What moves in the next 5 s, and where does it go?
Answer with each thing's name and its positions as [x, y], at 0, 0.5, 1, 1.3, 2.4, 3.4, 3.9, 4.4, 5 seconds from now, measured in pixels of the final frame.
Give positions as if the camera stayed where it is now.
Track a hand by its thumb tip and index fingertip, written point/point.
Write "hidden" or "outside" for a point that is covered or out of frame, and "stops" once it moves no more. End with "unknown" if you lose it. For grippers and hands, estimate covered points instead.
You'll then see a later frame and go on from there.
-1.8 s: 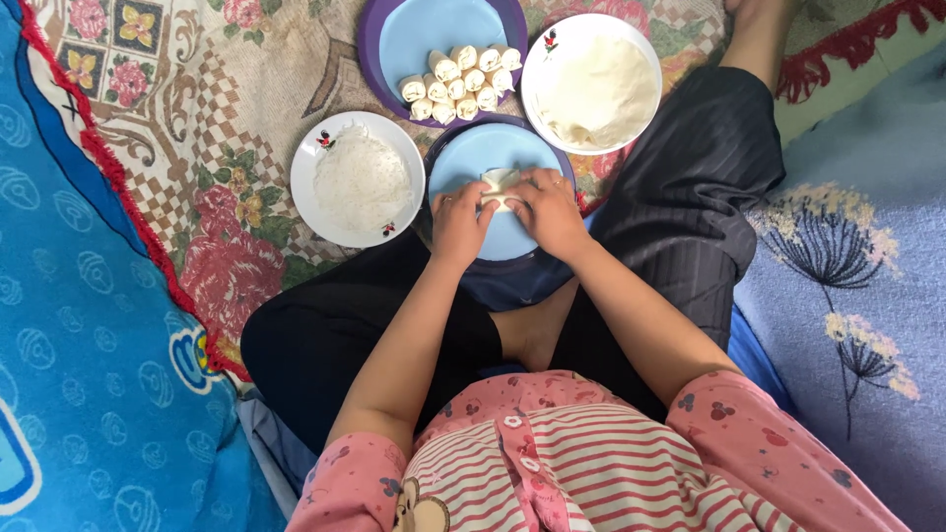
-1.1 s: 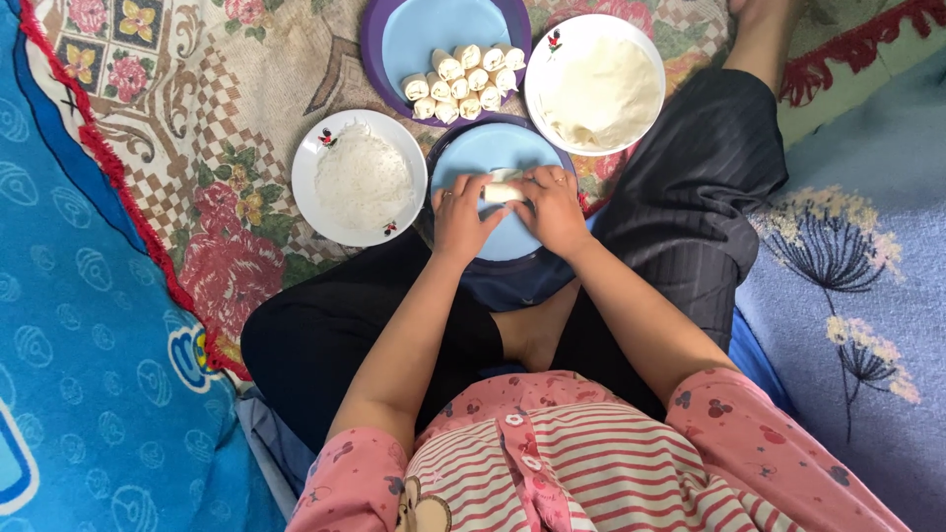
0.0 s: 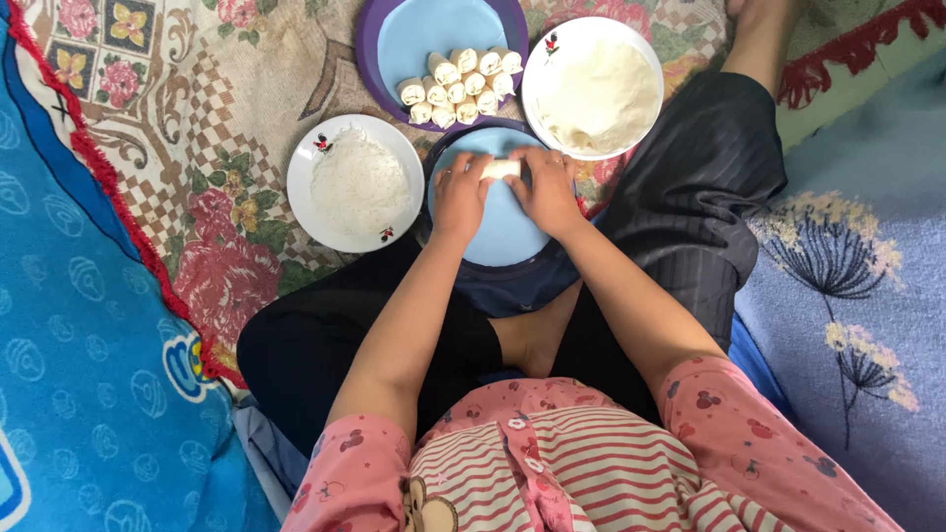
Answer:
rolled spring roll: [501, 168] [493, 157] [485, 150] [484, 158] [482, 168] stops
left hand: [490, 183]/[490, 160] [479, 168]/[478, 150] [471, 161]/[471, 145] [471, 168]/[472, 154] [491, 231]/[488, 231] [494, 300]/[492, 309] [468, 146]/[460, 127] [462, 127]/[454, 128] [453, 115]/[459, 128]
right hand: [507, 182]/[512, 157] [502, 177]/[502, 148] [500, 149]/[492, 141] [497, 164]/[489, 147] [512, 230]/[517, 224] [526, 297]/[530, 302] [500, 144]/[498, 136] [487, 135]/[495, 135] [487, 129]/[486, 129]

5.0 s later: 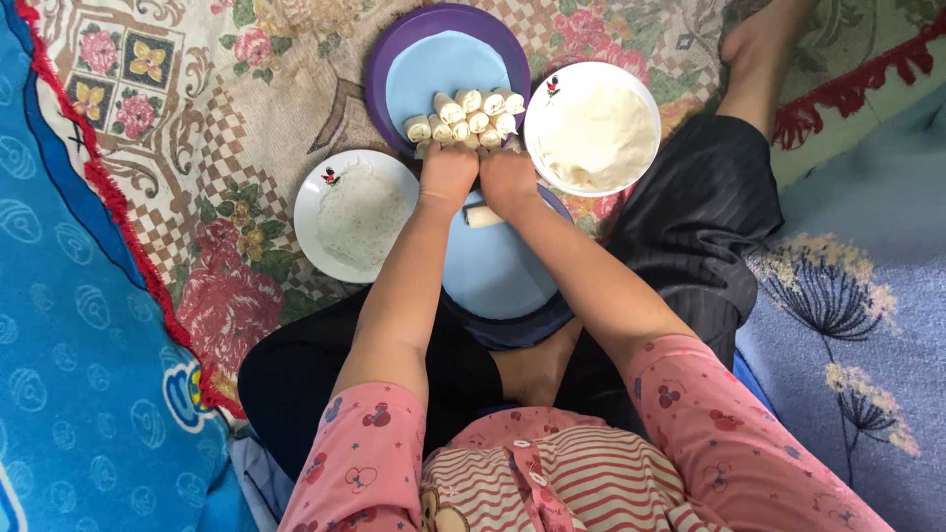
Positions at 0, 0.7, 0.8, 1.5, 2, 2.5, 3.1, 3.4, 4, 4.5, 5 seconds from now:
purple tray of spring rolls: [448, 86] [451, 101] stops
white plate of wrappers: [593, 129] [593, 129] [593, 129] [599, 128] [597, 136] [599, 137] [594, 142] [593, 144] [588, 153] stops
left hand: [459, 154]/[464, 167] [465, 178]/[463, 187] [467, 180]/[463, 191] [437, 209]/[421, 193] [436, 226]/[415, 207] [491, 207]/[486, 193] [492, 211]/[486, 201] [492, 213]/[486, 203] [490, 211]/[483, 201] [483, 232]/[475, 211] [485, 232]/[482, 218]
right hand: [492, 169]/[490, 168] [499, 180]/[499, 184] [500, 184]/[499, 189] [560, 191]/[566, 181] [571, 200]/[570, 191] [532, 196]/[537, 189] [574, 215]/[577, 207] [584, 201]/[579, 202] [529, 217]/[529, 202] [499, 217]/[494, 203] [503, 237]/[496, 218]

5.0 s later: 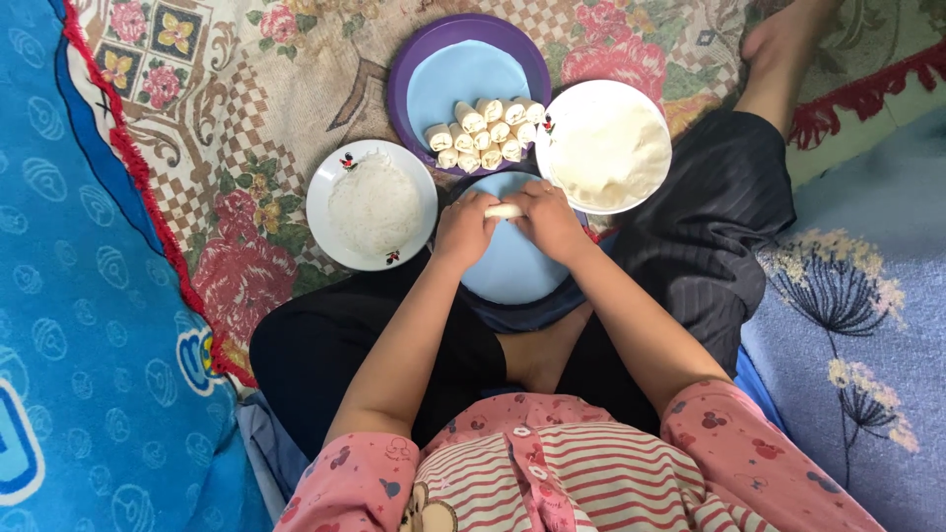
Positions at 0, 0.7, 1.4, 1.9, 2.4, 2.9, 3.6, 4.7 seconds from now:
rolled spring roll: [503, 211] [469, 165] [446, 125] [448, 123] hidden hidden hidden hidden
thin round wrapper: hidden hidden hidden hidden [607, 146] [608, 148] [608, 151] [581, 170]
left hand: [496, 219]/[494, 205] [451, 157]/[448, 157] [438, 127]/[437, 129] [430, 132]/[436, 122] [572, 194]/[575, 182] [573, 191]/[566, 194] [585, 188]/[577, 177] [536, 158]/[543, 147]
right hand: [513, 224]/[507, 205] [472, 166]/[474, 149] [452, 119]/[444, 121] [461, 143]/[449, 121] [601, 197]/[598, 183] [592, 199]/[588, 192] [603, 184]/[601, 181] [617, 167]/[609, 159]

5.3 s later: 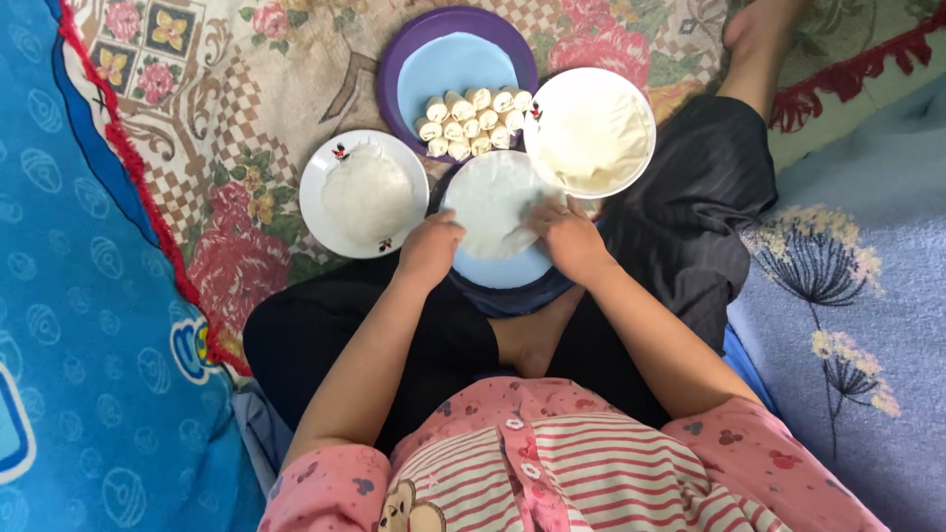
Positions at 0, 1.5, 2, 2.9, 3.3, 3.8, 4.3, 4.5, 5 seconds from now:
left hand: [456, 233]/[465, 226] [505, 256]/[485, 208] [488, 263]/[486, 213] [494, 238]/[483, 196] [503, 259]/[491, 215] [495, 258]/[485, 209] [496, 248]/[482, 206] [484, 250]/[477, 208] [389, 207]/[383, 195]
right hand: [537, 235]/[526, 224] [511, 244]/[515, 200] [516, 232]/[511, 196] [498, 235]/[494, 196] [513, 255]/[500, 221] [511, 263]/[499, 224] [502, 259]/[497, 219] [502, 256]/[497, 217] [434, 218]/[434, 210]

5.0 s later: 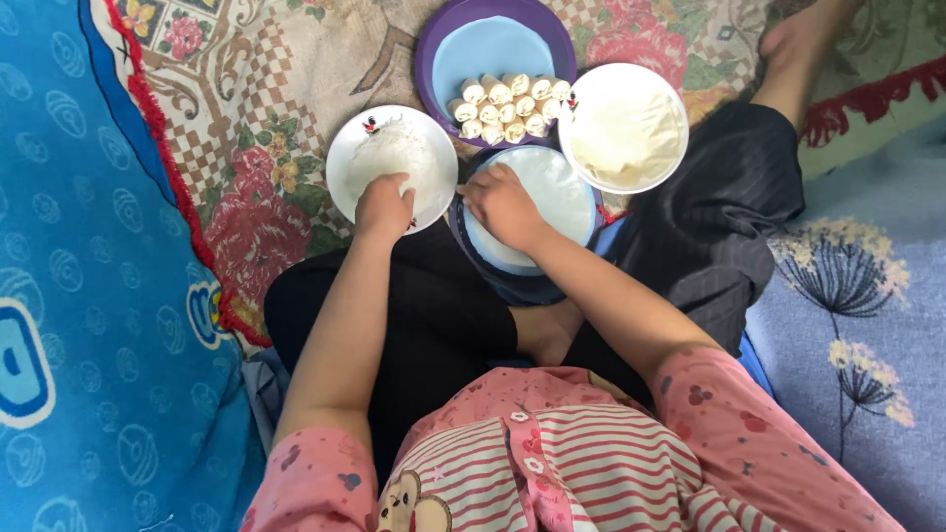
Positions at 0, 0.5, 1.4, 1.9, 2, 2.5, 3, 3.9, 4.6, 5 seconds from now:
pinch of white shredded filling: hidden hidden [408, 181] [426, 185] [424, 184] [400, 171] [424, 187] [415, 178] [445, 170] [541, 219]
left hand: [413, 190]/[408, 177] [412, 188]/[411, 169] [405, 189]/[398, 183] [421, 191]/[417, 193] [416, 184]/[415, 191] [390, 190]/[384, 185] [425, 200]/[417, 194] [409, 184]/[411, 179] [440, 176]/[446, 164] [536, 221]/[540, 213]
right hand: [461, 204]/[460, 196] [434, 184]/[421, 171] [419, 185]/[418, 180] [432, 191]/[434, 187] [431, 189]/[433, 186] [408, 174]/[405, 166] [436, 190]/[435, 187] [417, 181]/[415, 179] [449, 172]/[441, 164] [543, 222]/[538, 214]

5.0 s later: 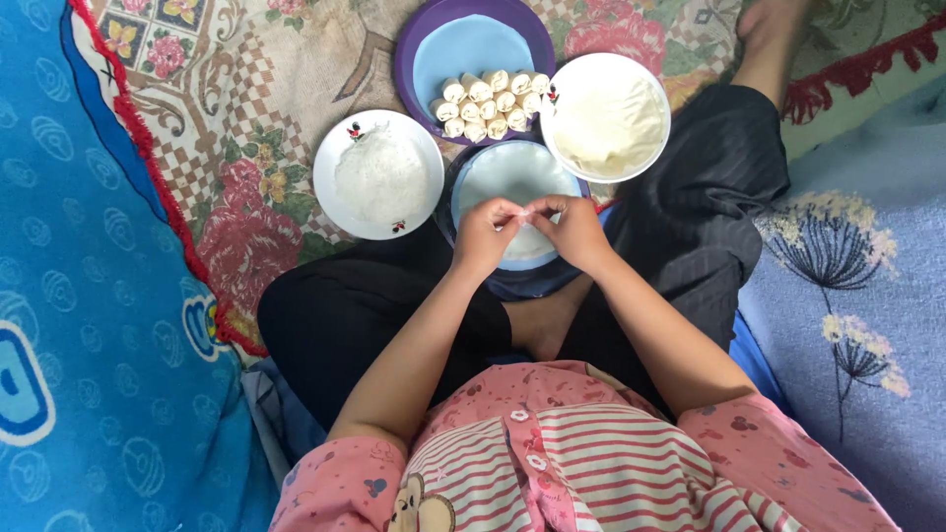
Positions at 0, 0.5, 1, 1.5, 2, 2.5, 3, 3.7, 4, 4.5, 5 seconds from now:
pinch of white shredded filling: [525, 216] [521, 234] [518, 233] [517, 240] [522, 239] [525, 235] [524, 236] [523, 241] [525, 240] [522, 243] [516, 238]
left hand: [520, 219]/[524, 210] [512, 234]/[514, 229] [508, 241]/[507, 214] [511, 239]/[507, 235] [506, 249]/[510, 226] [514, 241]/[517, 226] [518, 241]/[514, 223] [514, 246]/[513, 232] [516, 244]/[514, 227] [515, 243]/[513, 233] [493, 226]/[490, 214]
right hand: [527, 219]/[522, 211] [528, 244]/[525, 227] [527, 243]/[522, 219] [529, 247]/[524, 235] [540, 246]/[532, 232] [534, 233]/[531, 230] [537, 236]/[532, 226] [535, 243]/[531, 235] [537, 240]/[532, 228] [529, 239]/[529, 234] [530, 223]/[527, 217]

